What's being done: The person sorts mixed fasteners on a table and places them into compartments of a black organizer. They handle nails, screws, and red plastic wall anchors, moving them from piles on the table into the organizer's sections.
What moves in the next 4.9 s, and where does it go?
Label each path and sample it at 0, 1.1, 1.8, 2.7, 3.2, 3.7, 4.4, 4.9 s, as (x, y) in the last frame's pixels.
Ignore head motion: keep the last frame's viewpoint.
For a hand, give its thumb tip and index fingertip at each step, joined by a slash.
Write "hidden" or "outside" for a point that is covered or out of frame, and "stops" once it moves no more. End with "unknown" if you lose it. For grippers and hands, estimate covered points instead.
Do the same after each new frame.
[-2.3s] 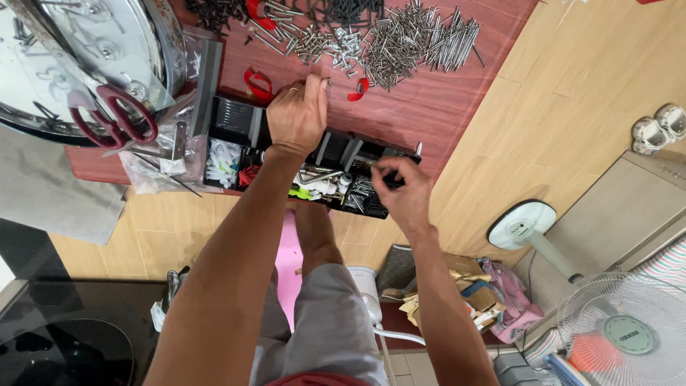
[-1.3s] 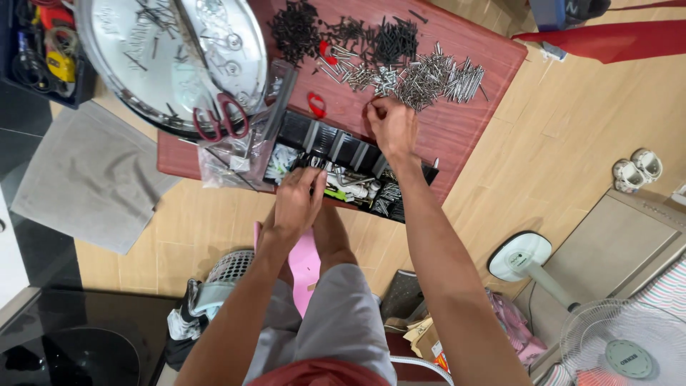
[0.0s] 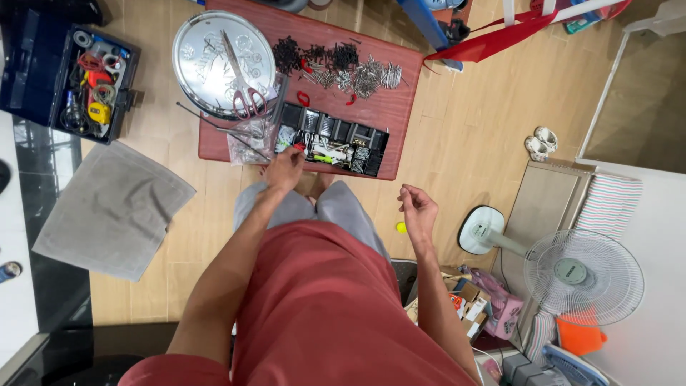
black compartment organizer: (330, 140) (330, 140) (330, 140) (330, 140) (330, 140) (330, 140) (337, 131) (336, 127)
handful of silver screws: (367, 79) (367, 79) (370, 82) (381, 83) stops
left hand: (301, 155)/(299, 152) (353, 143)/(349, 139) (354, 127)/(350, 127) (350, 129)/(347, 128) (346, 132)/(344, 130) (338, 174)/(334, 182) (343, 160)/(347, 165) (345, 152)/(350, 157)
right hand: (403, 191)/(403, 186) (386, 130)/(385, 126) (368, 94)/(377, 60) (380, 83)/(380, 76) (383, 78)/(383, 73) stops

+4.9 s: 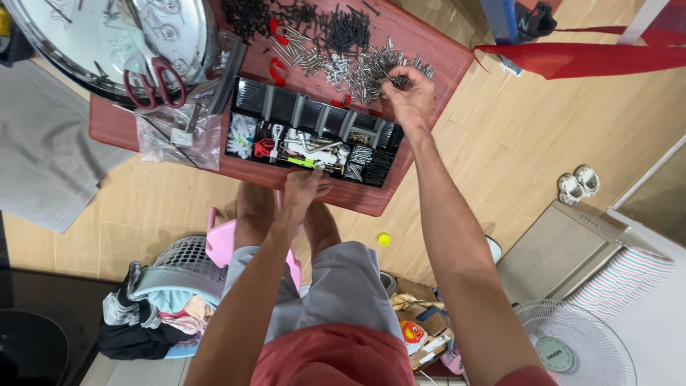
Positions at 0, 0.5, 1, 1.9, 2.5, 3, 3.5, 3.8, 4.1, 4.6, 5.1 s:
black compartment organizer: (314, 133) (304, 123) stops
handful of silver screws: (399, 81) (399, 83) (398, 82) (268, 95) (247, 97) (243, 94) stops
handful of silver screws: hidden hidden hidden hidden hidden (345, 60) (360, 63) (363, 65) (367, 68) (377, 78) (382, 74)
left hand: (319, 168)/(325, 175) (320, 160)/(323, 163) (319, 160)/(322, 161) (233, 130)/(235, 129) (223, 112)/(209, 101) (253, 113)/(243, 101) (297, 120)/(290, 106) (299, 120)/(293, 107) (299, 121)/(294, 107) (314, 111)/(309, 101) (310, 111)/(304, 101)
right hand: (386, 82)/(388, 73) (384, 81)/(388, 73) (380, 81)/(383, 73) (243, 104)/(239, 92) (222, 99)/(215, 82) (331, 83)/(342, 69) (348, 79)/(371, 47) (359, 77)/(369, 55) (366, 81)/(370, 61) (372, 83)/(376, 70) (376, 78)/(379, 64)

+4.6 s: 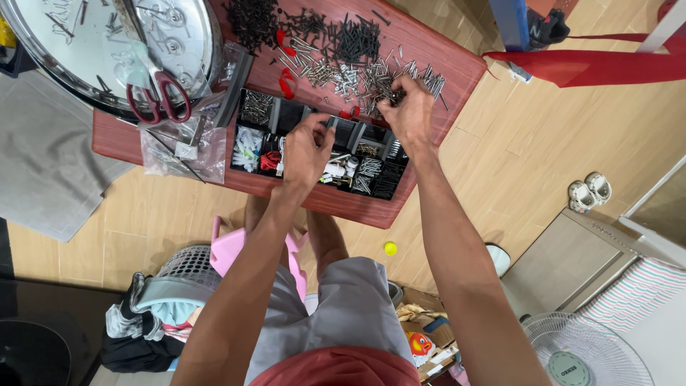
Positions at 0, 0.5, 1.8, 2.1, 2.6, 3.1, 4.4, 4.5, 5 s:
handful of silver screws: (396, 96) (400, 94) (241, 109) (245, 99) hidden hidden hidden hidden hidden
left hand: (332, 130)/(327, 120) (328, 130)/(322, 120) (244, 132)/(234, 116) (246, 123)/(240, 108) (248, 118)/(244, 101) (247, 111)/(236, 101) (243, 126)/(239, 124) (249, 123)/(240, 124) (324, 118)/(319, 109)
right hand: (389, 101)/(394, 89) (394, 97)/(398, 83) (245, 120)/(238, 100) (267, 89)/(263, 79) (254, 60)/(246, 52) (252, 92)/(256, 87) (281, 116)/(283, 110) (301, 116)/(304, 114) (389, 112)/(401, 97)

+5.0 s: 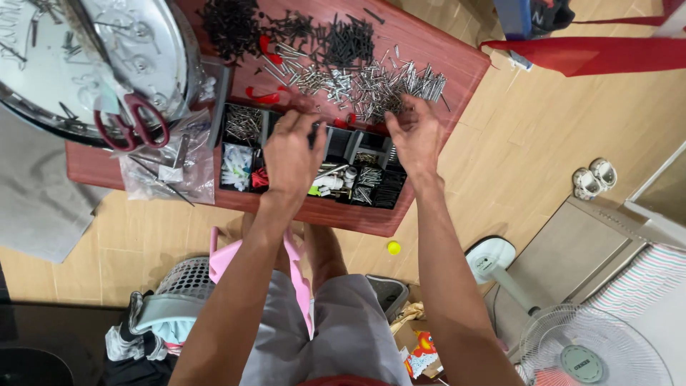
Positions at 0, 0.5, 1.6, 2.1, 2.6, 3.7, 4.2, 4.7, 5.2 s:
handful of silver screws: (379, 94) (376, 96) (372, 105) (372, 107) (390, 109) (251, 129) (244, 124) (240, 114) (240, 114)
left hand: (321, 127)/(315, 118) (363, 104)/(358, 86) (352, 114)/(352, 99) (351, 115)/(357, 111) (379, 109)/(379, 97) (232, 132)/(229, 120) (234, 146)/(225, 125) (241, 139)/(236, 130) (246, 144)/(234, 119)
right hand: (389, 113)/(401, 96) (388, 82)/(404, 55) (376, 125)/(381, 85) (373, 118)/(375, 89) (384, 113)/(384, 96) (241, 137)/(234, 119) (259, 137)/(244, 114) (250, 134)/(242, 121) (261, 141)/(251, 128)

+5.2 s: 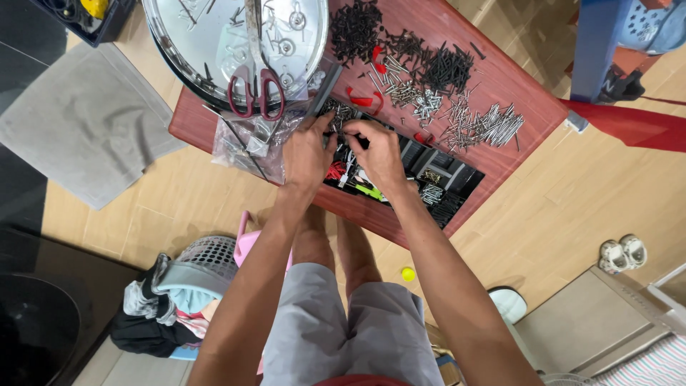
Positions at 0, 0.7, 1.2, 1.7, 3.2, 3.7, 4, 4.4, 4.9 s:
left hand: (333, 139)/(331, 114) (329, 132)/(327, 111) (348, 140)/(347, 120) (429, 157)/(431, 142) (432, 149)/(435, 141) (435, 138)/(433, 135) (423, 138)/(426, 132) (412, 134)/(416, 128) (424, 139)/(429, 123)
right hand: (349, 140)/(347, 126) (346, 128)/(345, 113) (390, 145)/(400, 132) (465, 167)/(470, 163) (451, 152)/(464, 149) (439, 147)/(444, 145) (448, 146)/(453, 140) (430, 141)/(431, 135) (441, 148)/(444, 145)

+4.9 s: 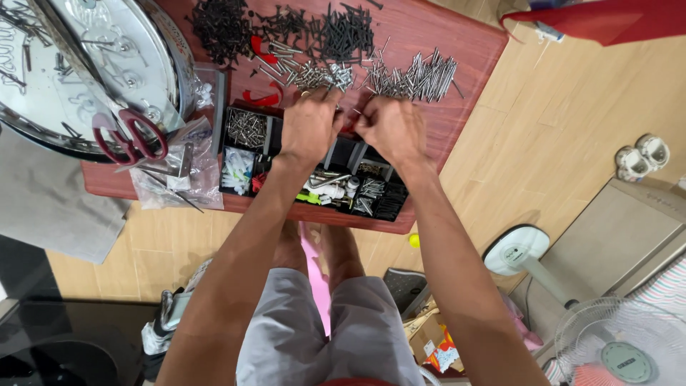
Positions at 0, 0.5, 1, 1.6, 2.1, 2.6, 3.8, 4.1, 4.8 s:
left hand: (340, 114)/(338, 96) (358, 102)/(354, 93) (365, 96)/(360, 78) (365, 92)/(358, 76) (361, 88)/(362, 83) (358, 83)/(362, 60) (357, 120)/(363, 87) (368, 113)/(379, 91) (363, 111)/(375, 73)
right hand: (364, 118)/(367, 112) (391, 41)/(396, 33) (391, 61)/(391, 49) (382, 61)/(385, 58) (373, 56)/(378, 50) (387, 52)/(387, 40) (394, 128)/(412, 104) (385, 124)/(397, 94) (380, 116)/(407, 72)

